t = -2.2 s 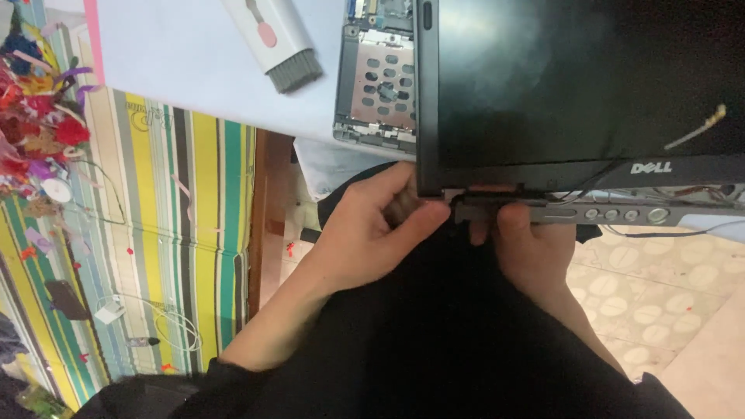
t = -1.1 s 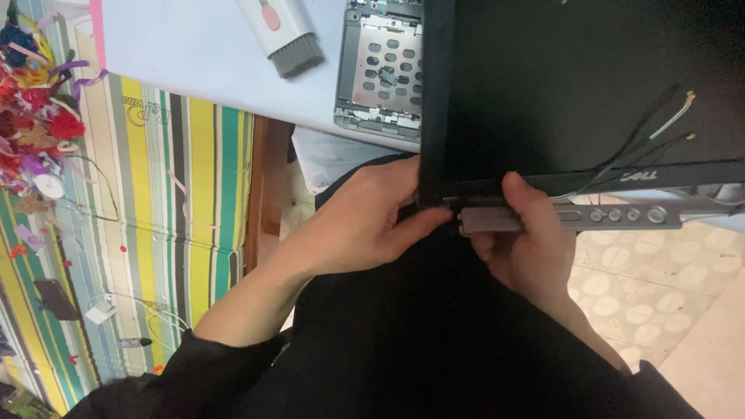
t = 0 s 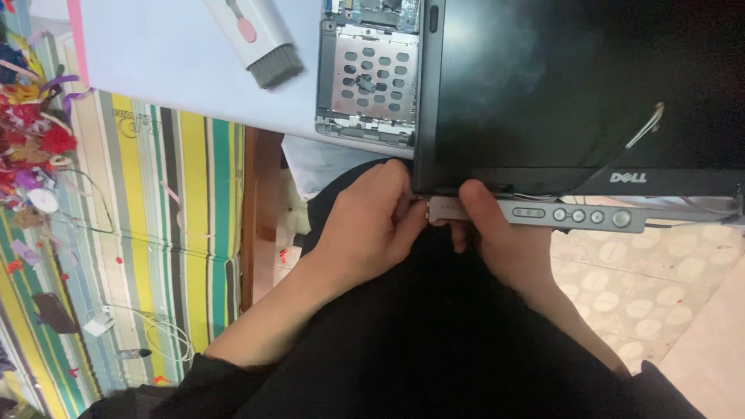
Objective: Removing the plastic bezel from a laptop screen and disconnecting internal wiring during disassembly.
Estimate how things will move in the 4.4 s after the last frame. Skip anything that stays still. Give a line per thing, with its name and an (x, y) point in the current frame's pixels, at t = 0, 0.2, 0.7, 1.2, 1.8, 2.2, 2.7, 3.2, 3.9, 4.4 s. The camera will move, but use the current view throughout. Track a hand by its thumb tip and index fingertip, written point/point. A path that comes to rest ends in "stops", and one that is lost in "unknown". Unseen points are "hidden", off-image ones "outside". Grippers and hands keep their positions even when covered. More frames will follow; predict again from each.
black Dell laptop screen assembly: (617, 70) (612, 71) (618, 67) (617, 52) (614, 50) (612, 46) (618, 25) (627, 19) (642, 13) (636, 17)
silver hinge cover strip with buttons: (622, 219) (618, 219) (614, 216) (606, 204) (603, 195) (583, 202) (612, 207) (611, 200) (600, 209) (592, 211)
left hand: (424, 204)/(408, 207) (422, 207)/(403, 210) (462, 193)/(463, 199) (456, 181)/(455, 185) (453, 176)/(440, 166) (453, 196)/(441, 182) (447, 195)/(422, 163) (459, 182)/(442, 135) (481, 168)/(437, 111) (485, 170)/(436, 111)
right hand: (468, 177)/(460, 234) (471, 190)/(457, 226) (487, 196)/(458, 230) (517, 192)/(534, 168) (526, 196)/(508, 167) (514, 206)/(495, 182) (566, 194)/(557, 206) (551, 179)/(548, 173) outside/(722, 266) outside/(721, 235)

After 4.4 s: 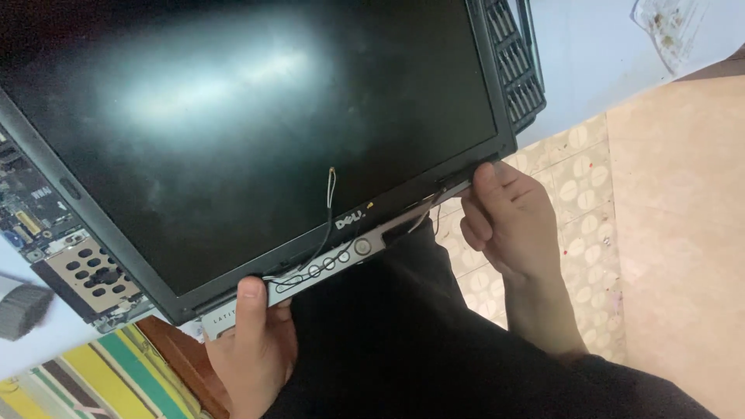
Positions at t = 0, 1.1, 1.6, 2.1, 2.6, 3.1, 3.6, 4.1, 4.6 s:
black Dell laptop screen assembly: (268, 100) (259, 109) (257, 110) (263, 112) (255, 112) (254, 110) (247, 119) (284, 113) (267, 129)
silver hinge cover strip with buttons: (362, 247) (359, 243) (361, 243) (365, 242) (362, 242) (364, 235) (367, 237) (380, 208) (356, 234)
left hand: (253, 277)/(191, 248) (255, 279)/(204, 247) (402, 375)/(346, 374) (422, 202)/(411, 219) (430, 204)/(409, 206) (456, 194)/(432, 146) (416, 170)/(421, 149) (355, 307)/(335, 298) (205, 323)/(214, 302)
right hand: (483, 165)/(469, 195) (448, 163)/(449, 178) (448, 164)/(467, 196) (449, 160)/(471, 191) (449, 165)/(460, 189) (459, 148)/(466, 179) (455, 140)/(462, 179) (455, 134)/(439, 171) (449, 136)/(443, 131)

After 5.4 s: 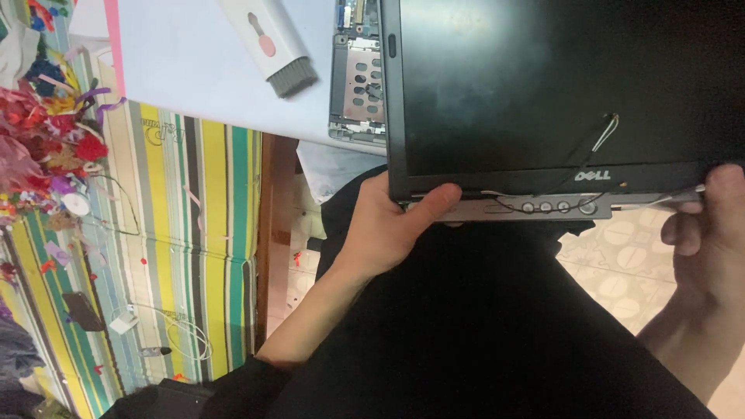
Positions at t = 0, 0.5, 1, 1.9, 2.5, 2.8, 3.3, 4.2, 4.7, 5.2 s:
black Dell laptop screen assembly: (582, 61) (590, 59) (604, 50) (634, 42) outside outside outside outside outside outside
silver hinge cover strip with buttons: (589, 207) (589, 204) (597, 201) (624, 210) (598, 203) (602, 94) outside (585, 58) outside outside
left hand: (453, 191)/(450, 184) (462, 192)/(458, 184) (464, 190)/(455, 181) (436, 123)/(393, 151) (402, 44)/(370, 83) outside unknown
right hand: (720, 169)/(701, 193) (729, 167)/(731, 212) outside outside outside outside outside outside unknown

